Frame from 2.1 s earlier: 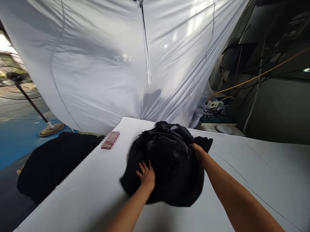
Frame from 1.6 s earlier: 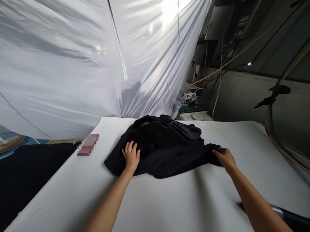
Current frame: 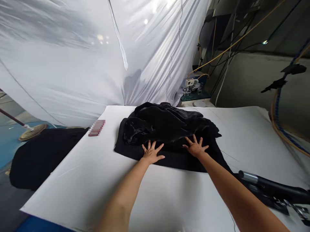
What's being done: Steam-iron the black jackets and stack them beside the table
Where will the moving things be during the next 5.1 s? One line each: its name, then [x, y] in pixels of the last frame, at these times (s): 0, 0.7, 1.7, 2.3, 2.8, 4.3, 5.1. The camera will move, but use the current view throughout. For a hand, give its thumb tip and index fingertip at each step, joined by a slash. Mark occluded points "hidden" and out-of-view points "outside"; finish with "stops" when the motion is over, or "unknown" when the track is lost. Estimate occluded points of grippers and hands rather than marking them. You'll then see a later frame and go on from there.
black jacket: [167, 137] [169, 140] [161, 146] [170, 149] hidden [173, 144] [155, 138]
steam iron with hose: [271, 193] [271, 193] [271, 193] [263, 194] [251, 181] [184, 167] [153, 165]
left hand: [164, 157]/[163, 146] [120, 151]/[124, 145] [166, 182]/[168, 170] [179, 176]/[179, 165] unknown
right hand: [185, 144]/[187, 137] [174, 165]/[175, 155] [217, 178]/[207, 166] [247, 187]/[245, 174] [242, 179]/[241, 173] [171, 165]/[178, 161] [138, 159]/[149, 154]

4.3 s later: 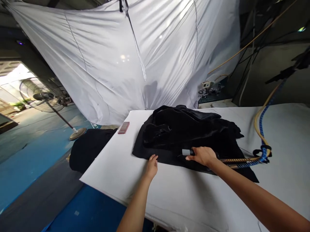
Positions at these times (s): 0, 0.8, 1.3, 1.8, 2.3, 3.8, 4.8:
black jacket: [186, 137] [167, 133] [161, 132] [160, 132] [162, 134] [158, 134] [158, 134]
steam iron with hose: [200, 160] [178, 160] [175, 158] [168, 158] [160, 153] [145, 151] [158, 157]
left hand: [154, 161]/[158, 156] [145, 140]/[149, 133] [141, 144]/[147, 141] [135, 140]/[138, 138] [134, 143]/[138, 136] [116, 148]/[119, 145] [122, 150]/[125, 148]
right hand: [186, 156]/[193, 155] [157, 150]/[166, 148] [155, 149]/[162, 146] [148, 149]/[155, 147] [141, 143]/[149, 143] [129, 142]/[137, 142] [140, 149]/[148, 148]

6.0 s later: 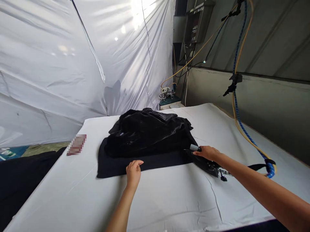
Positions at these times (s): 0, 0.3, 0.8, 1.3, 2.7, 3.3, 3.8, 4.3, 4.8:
black jacket: [148, 142] [151, 140] [159, 141] [159, 141] [143, 139] [147, 142] [151, 139] [159, 140] [153, 130]
steam iron with hose: [204, 160] [201, 159] [198, 153] [189, 159] [117, 169] [158, 160] [188, 152] [213, 145] [221, 144]
left hand: [137, 166]/[143, 163] [142, 169]/[145, 164] [136, 171]/[140, 162] [133, 179]/[137, 169] [99, 175]/[97, 173] [102, 170]/[101, 173] [118, 168]/[118, 169] [118, 159]/[118, 160] [117, 134]/[115, 135]
right hand: [193, 152]/[200, 153] [189, 156]/[193, 153] [187, 151]/[189, 147] [177, 154]/[181, 152] [112, 166]/[120, 160] [148, 153]/[154, 151] unknown

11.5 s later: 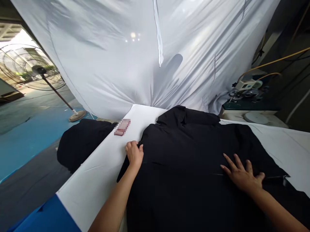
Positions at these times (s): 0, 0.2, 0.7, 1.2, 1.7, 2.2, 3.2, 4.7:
black jacket: [199, 171] [197, 175] [196, 185] [188, 190] [194, 191] [195, 193] [202, 197] [203, 205]
left hand: [141, 145]/[138, 143] [139, 147]/[132, 140] [139, 164]/[137, 151] [142, 162]/[152, 154] [146, 158]/[151, 156] [149, 163]/[153, 164] [182, 182]/[184, 171] [183, 179]/[182, 167]
right hand: [221, 165]/[225, 156] [198, 170]/[202, 158] [186, 184]/[191, 171] unknown

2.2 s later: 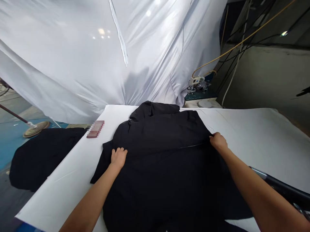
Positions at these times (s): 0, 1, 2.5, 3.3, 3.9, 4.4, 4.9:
black jacket: [162, 164] [167, 166] [167, 171] [163, 166] [164, 163] [164, 161] [163, 155]
steam iron with hose: [281, 192] [281, 192] [237, 155] [203, 146] [208, 163] [208, 150] [192, 122]
left hand: [124, 152]/[128, 153] [152, 160]/[154, 151] [153, 157]/[152, 148] [129, 153]/[130, 146] unknown
right hand: [210, 134]/[213, 133] [211, 138]/[211, 133] [219, 145]/[229, 149] [195, 148]/[199, 143] [198, 165]/[202, 158] [194, 145]/[201, 145] [181, 116]/[190, 118]

